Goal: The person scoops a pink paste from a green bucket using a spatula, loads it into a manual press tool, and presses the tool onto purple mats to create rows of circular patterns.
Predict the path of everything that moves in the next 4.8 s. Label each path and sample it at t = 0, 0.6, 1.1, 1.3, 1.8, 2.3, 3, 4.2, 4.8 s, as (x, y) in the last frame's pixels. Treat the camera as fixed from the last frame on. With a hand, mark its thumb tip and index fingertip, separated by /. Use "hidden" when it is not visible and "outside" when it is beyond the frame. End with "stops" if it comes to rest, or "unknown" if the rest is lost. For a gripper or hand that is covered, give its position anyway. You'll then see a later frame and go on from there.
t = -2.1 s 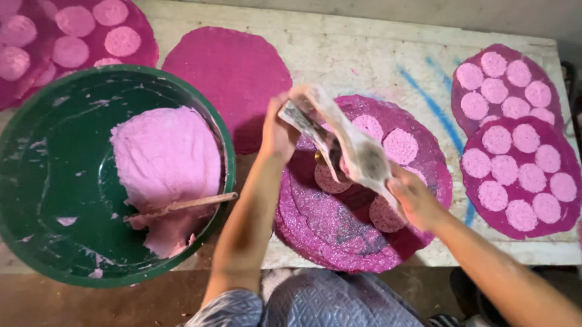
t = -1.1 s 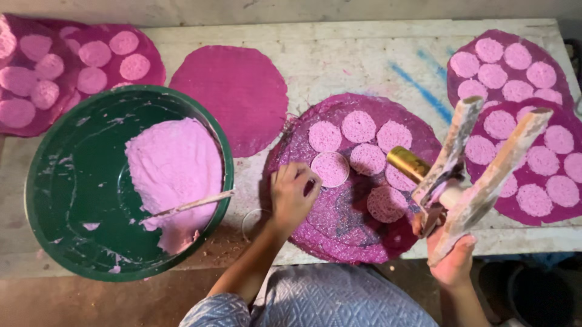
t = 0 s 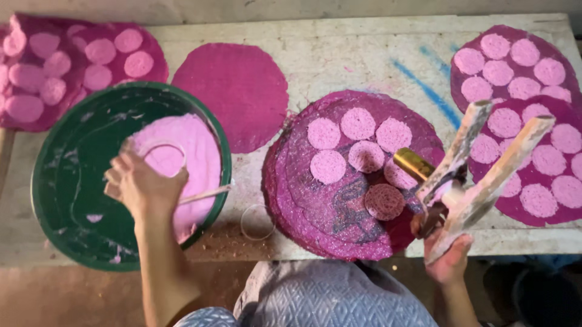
wooden hand press with brass nozzle: (455, 195) (446, 188) (362, 187) (349, 183) (350, 183) (331, 181) (345, 173) (399, 128) (232, 115)
white ring mold: (164, 163) (337, 197) (332, 198) (330, 199) (330, 199) (330, 199) (330, 199) (264, 222) (255, 222)
left hand: (183, 164)/(121, 132) (339, 221)/(327, 176) (261, 132)/(296, 136) (260, 139)/(280, 146) (278, 149)/(289, 157) (251, 145)/(266, 155) (272, 141)/(283, 149) (280, 234)/(246, 206) (251, 236)/(231, 205)
right hand: (475, 245)/(434, 217) (471, 238)/(432, 219) (405, 188)/(404, 222) (382, 184)/(395, 207) (377, 188)/(388, 200) (355, 190)/(359, 194) (370, 181)/(381, 185) (417, 178)/(389, 180) (240, 136)/(246, 127)

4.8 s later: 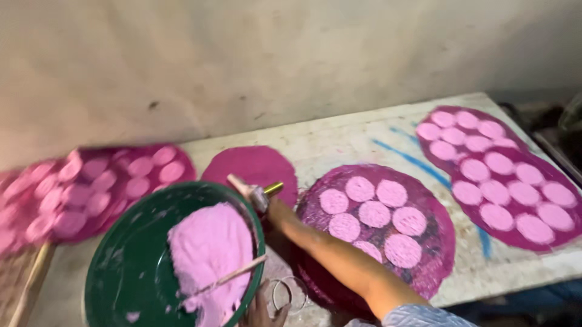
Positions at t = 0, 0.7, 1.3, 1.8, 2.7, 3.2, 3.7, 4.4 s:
white ring mold: (290, 294) (290, 294) (290, 294) (290, 294) (290, 294) (290, 294) (290, 294) (305, 278)
purple mat with dark markings and paste discs: (375, 223) (369, 227) (369, 225) (393, 189) (428, 136) stops
magenta mat with printed lettering: hidden hidden hidden (396, 251) (396, 251) (392, 218) (385, 216) (414, 165)
left hand: (289, 305)/(267, 273) (315, 257)/(307, 242) (315, 238)/(307, 227) (361, 166)/(359, 152) (318, 223)/(301, 212) (339, 269)/(325, 264) (353, 281)/(341, 267) (302, 290)/(299, 288)
right hand: (266, 210)/(270, 202) (421, 197)/(430, 191) (421, 189)/(423, 185) (457, 150)/(451, 153) (451, 192)/(446, 181) (439, 215)/(445, 206) (384, 244)/(382, 234) (482, 175)/(478, 174)

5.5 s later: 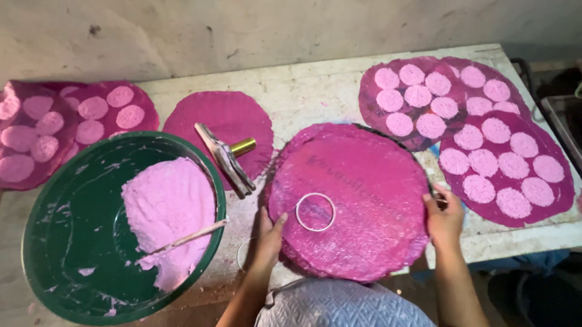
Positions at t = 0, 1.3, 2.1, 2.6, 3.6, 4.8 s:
wooden hand press with brass nozzle: (227, 157) (184, 168) (119, 304) (87, 263) (48, 266) (34, 298)
wooden spatula: (185, 240) (185, 240) (185, 240) (185, 240) (185, 240) (172, 267)
magenta mat with printed lettering: (350, 200) (365, 185) stops
left hand: (287, 213)/(270, 202) (156, 293)/(124, 255) (164, 283)/(176, 272) (162, 269)/(166, 247) (98, 278)/(90, 263) (91, 284)/(57, 277)
right hand: (426, 197)/(436, 186) (251, 179)/(248, 172) (217, 283)/(228, 280) (160, 192)/(127, 175) (172, 231)/(136, 218) (188, 263)/(198, 259)

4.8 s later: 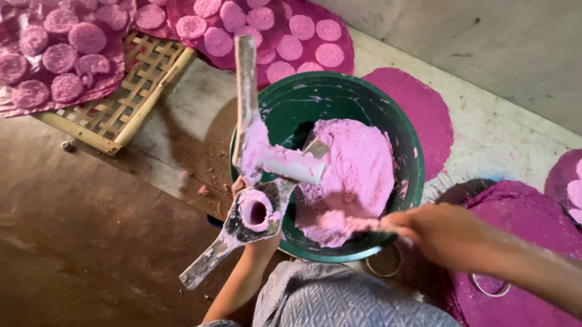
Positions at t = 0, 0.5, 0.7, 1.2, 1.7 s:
wooden hand press with brass nozzle: (261, 186) (263, 189) (262, 190) (274, 178) (352, 175)
wooden spatula: (359, 224) (357, 240) (325, 226) (378, 218) (373, 202)
left hand: (286, 195)/(257, 171) (285, 198)/(252, 172) (285, 197)/(253, 172) (293, 183)/(274, 161) (366, 199)/(365, 167)
right hand: (396, 236)/(395, 235) (398, 256)/(391, 248) (356, 241)/(350, 229) (434, 233)/(409, 228) (421, 231)/(408, 207)

